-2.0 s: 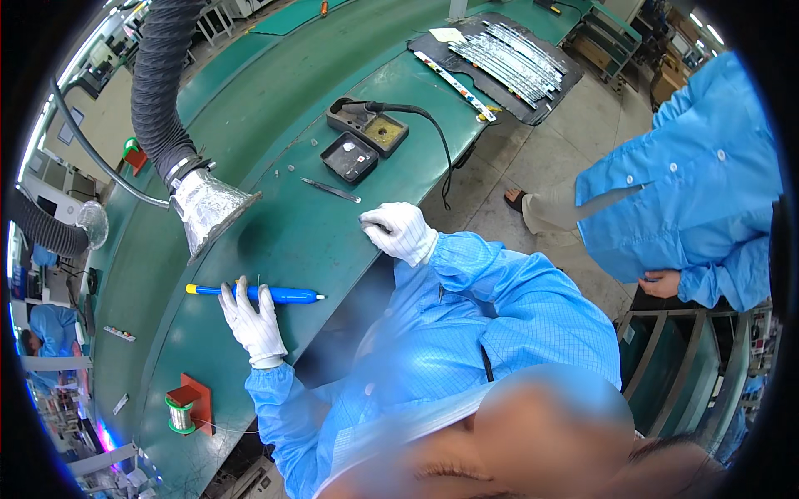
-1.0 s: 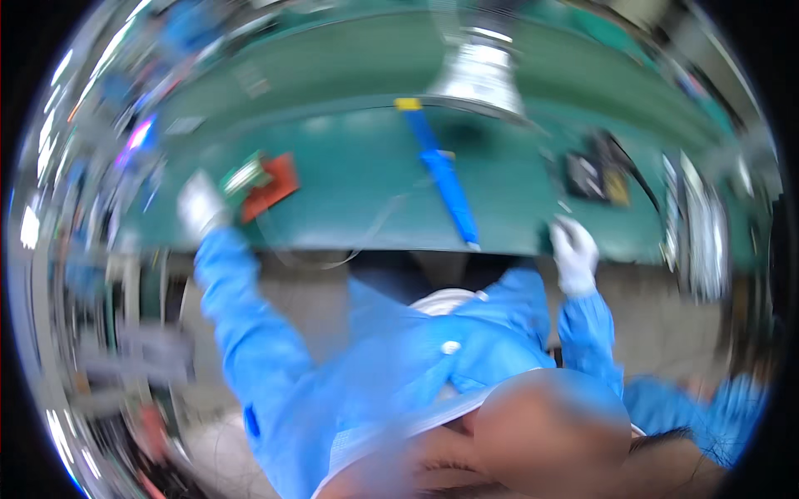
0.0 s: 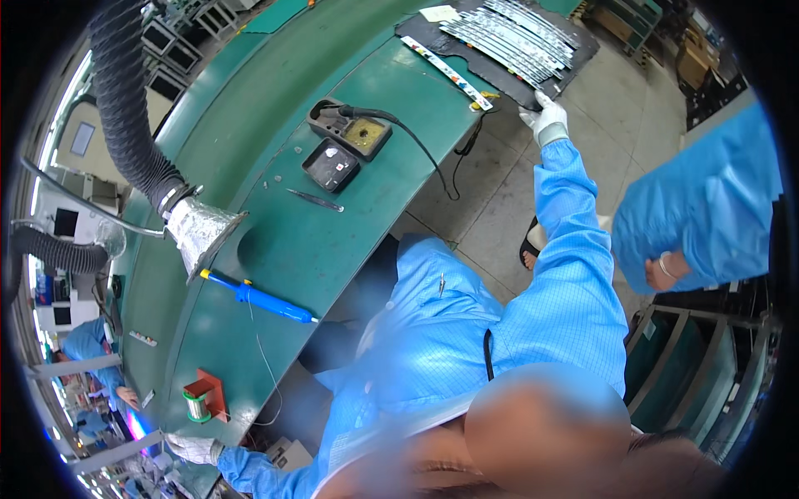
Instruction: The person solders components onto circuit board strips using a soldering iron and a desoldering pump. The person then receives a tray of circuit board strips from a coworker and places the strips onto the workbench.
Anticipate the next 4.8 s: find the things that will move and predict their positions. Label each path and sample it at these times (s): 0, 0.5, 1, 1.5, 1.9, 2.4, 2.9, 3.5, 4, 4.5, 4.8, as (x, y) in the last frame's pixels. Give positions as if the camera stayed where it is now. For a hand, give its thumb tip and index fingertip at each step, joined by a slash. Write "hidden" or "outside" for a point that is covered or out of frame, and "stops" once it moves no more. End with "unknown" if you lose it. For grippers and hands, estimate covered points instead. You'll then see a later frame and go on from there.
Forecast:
black tray of circuit board strips: (502, 47) (502, 47) (502, 47) (504, 45) (503, 44) (482, 71) (472, 71) (478, 76) (474, 70) (479, 102) (481, 102)
white circuit board strip: (448, 71) (433, 62) (462, 34) (600, 58) (581, 34) (543, 17) (524, 20) (523, 18) (513, 12) (514, 3) (514, 3)
left hand: (175, 430)/(166, 432) (374, 281)/(374, 261) (503, 208)/(496, 182) (524, 95)/(529, 113) (506, 96)/(512, 103) (472, 142)/(474, 143) (466, 194)/(467, 159) (470, 171)/(449, 160) (457, 199)/(452, 156) (434, 157)/(440, 152) (433, 161)/(443, 157)
right hand: (538, 89)/(535, 92) (458, 92)/(470, 82) (498, 63)/(503, 50) (617, 92)/(624, 87) (598, 65)/(602, 63) (558, 34)/(564, 32) (556, 37)/(567, 42) (555, 47)/(569, 49) (544, 40)/(557, 48) (563, 53)/(571, 62) (572, 67)/(583, 70)

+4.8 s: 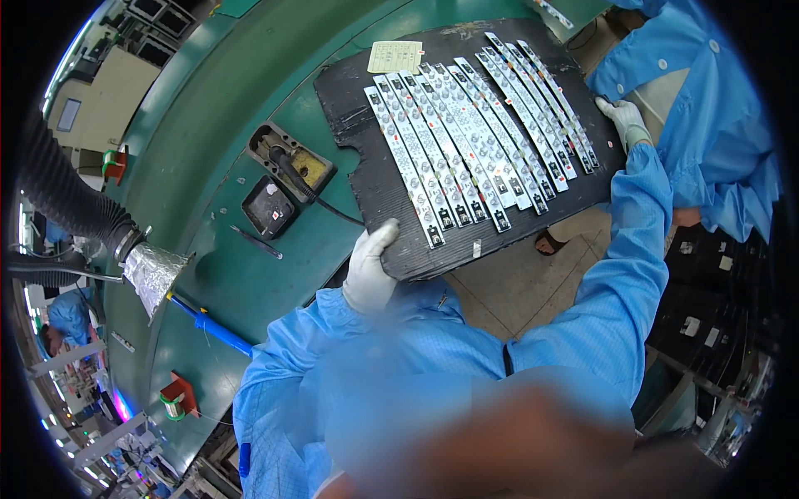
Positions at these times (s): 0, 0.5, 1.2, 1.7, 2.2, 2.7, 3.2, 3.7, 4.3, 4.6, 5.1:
black tray of circuit board strips: (468, 137) (470, 146) (471, 148) (460, 132) (440, 120) (395, 124) (250, 373) (189, 449) (196, 410) (198, 406) (199, 383)
left hand: (384, 227)/(401, 213) (402, 269)/(398, 224) (388, 255)/(399, 230) (355, 271)/(366, 240) (344, 296)/(330, 269) (375, 357)/(355, 355) outside outside (221, 465)/(213, 466) (221, 453)/(220, 456) (218, 445)/(220, 460)
right hand: (595, 102)/(607, 106) (608, 113)/(608, 127) (615, 116)/(625, 125) (628, 104)/(628, 98) (622, 71)/(616, 69) (564, 15)/(549, 12) (321, 109)/(308, 118) (184, 352)/(166, 342) (220, 366)/(213, 357) (226, 376)/(219, 364) (296, 236)/(278, 209)

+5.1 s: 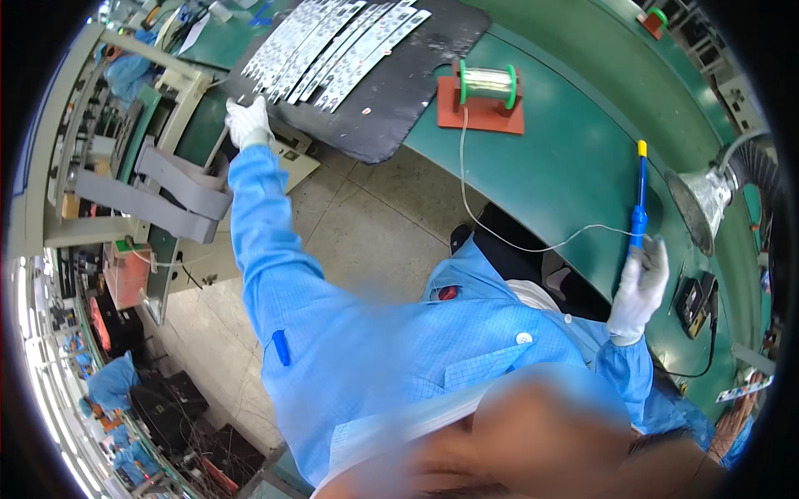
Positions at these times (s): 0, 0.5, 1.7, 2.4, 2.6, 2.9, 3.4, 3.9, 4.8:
blue desoldering pump: (639, 218) (639, 218) (713, 287) (704, 299) (712, 325) (720, 375) (701, 394) hidden (727, 88)
black tray of circuit board strips: (356, 65) (340, 51) stops
white circuit board strip: (378, 57) (378, 57) (371, 42) (295, 18) (342, 29) (619, 233) (637, 279) (651, 255) (640, 264)
left hand: (260, 96)/(235, 101) (315, 98)/(298, 90) (309, 89)/(294, 83) (244, 102)/(248, 86) (272, 141)/(282, 116) (479, 216)/(495, 189) (578, 234)/(576, 231) (599, 231)/(604, 221) (736, 137)/(717, 96)
right hand: (635, 255)/(658, 237) (648, 294)/(666, 284) (636, 294)/(652, 282) (639, 292)/(649, 295) (648, 307)/(661, 308) (660, 337)/(673, 338) (639, 389)/(650, 390) (678, 385)/(666, 361) (648, 269)/(657, 252)

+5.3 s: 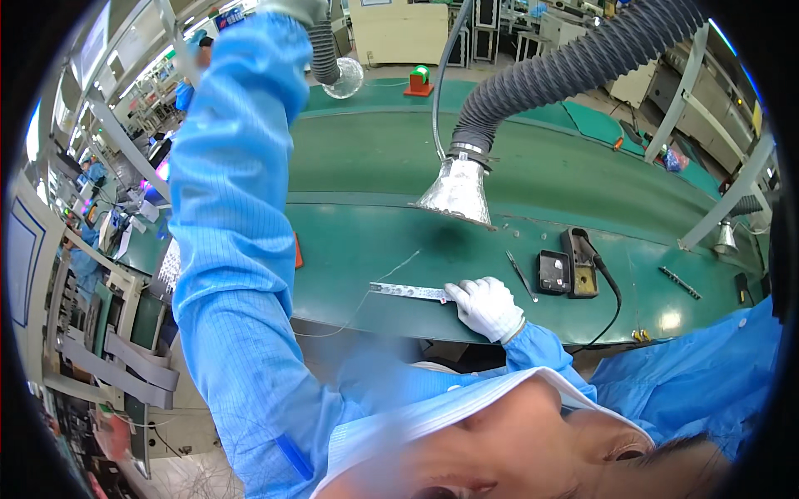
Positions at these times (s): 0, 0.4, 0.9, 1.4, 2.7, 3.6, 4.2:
thin strand of solder wire: (352, 318) (352, 318) (352, 318) (352, 318) (368, 306) (351, 309) hidden
right hand: (464, 302)/(451, 288) (459, 304)/(451, 289) (454, 305)/(448, 291) (477, 262)/(501, 233) (508, 251)/(532, 226) (480, 310)/(485, 283) (477, 304)/(481, 283)

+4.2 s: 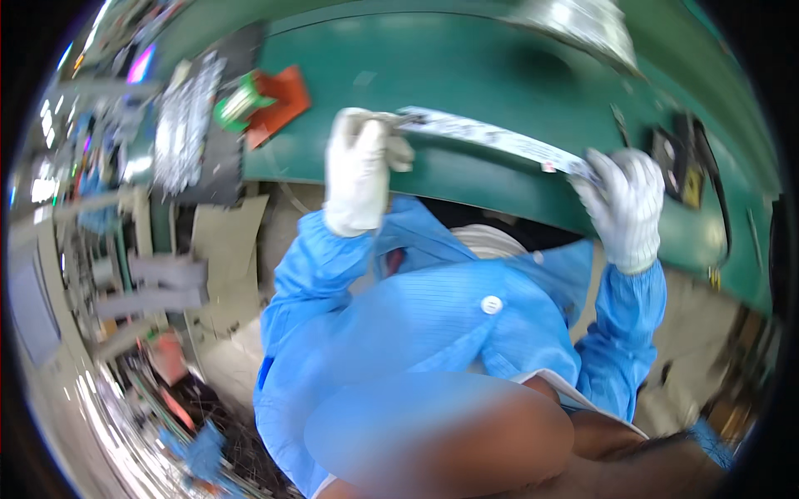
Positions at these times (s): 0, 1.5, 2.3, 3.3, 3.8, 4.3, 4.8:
white circuit board strip: (509, 142) (401, 55) (424, 57) stops
white circuit board strip: hidden (236, 119) (482, 183) (475, 164) (439, 43) (433, 37) (431, 40)
thin strand of solder wire: hidden (242, 214) (284, 176) (269, 163) (210, 193) (170, 218) (170, 218)
left hand: (372, 117)/(384, 129) (188, 214)/(177, 210) (371, 265)/(377, 257) (378, 190)/(335, 197) (287, 178)/(289, 178) (202, 166)/(199, 170) (141, 205)/(137, 225)
right hand: (580, 181)/(595, 154) (456, 98)/(454, 65) (611, 125)/(589, 115) (635, 162)/(617, 134) (562, 83)/(554, 76) (542, 51)/(546, 54) (547, 50)/(561, 44)

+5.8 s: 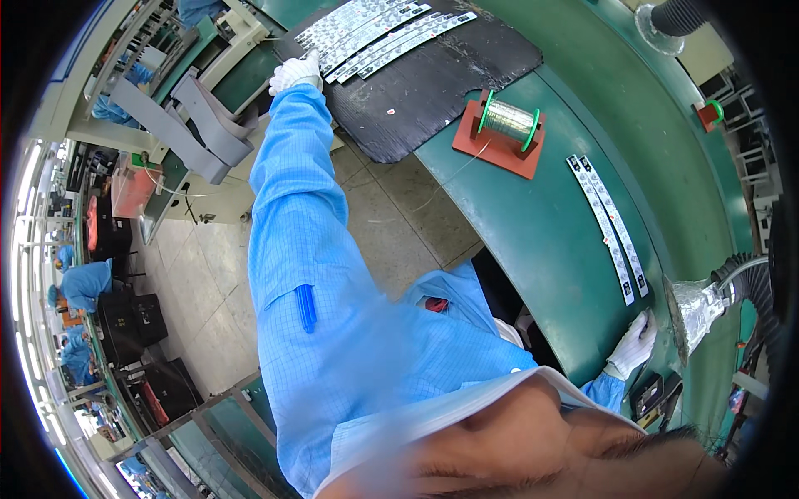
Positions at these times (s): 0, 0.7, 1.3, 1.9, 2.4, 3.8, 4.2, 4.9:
white circuit board strip: hidden (341, 11) (580, 231) (591, 285) (588, 260) stops
left hand: (317, 52)/(295, 66) (292, 28)/(288, 38) (449, 137)/(443, 146) (501, 188)/(494, 185) (520, 178)/(524, 175) (519, 250)/(533, 249) (521, 350)/(530, 353) (533, 292)/(538, 287)
right hand: (642, 314)/(648, 311) (641, 312)/(647, 308) (666, 339)/(660, 309) (658, 358)/(651, 340) (626, 325)/(619, 317) (552, 387)/(558, 385) (571, 419)/(568, 416) (567, 386)/(567, 378)

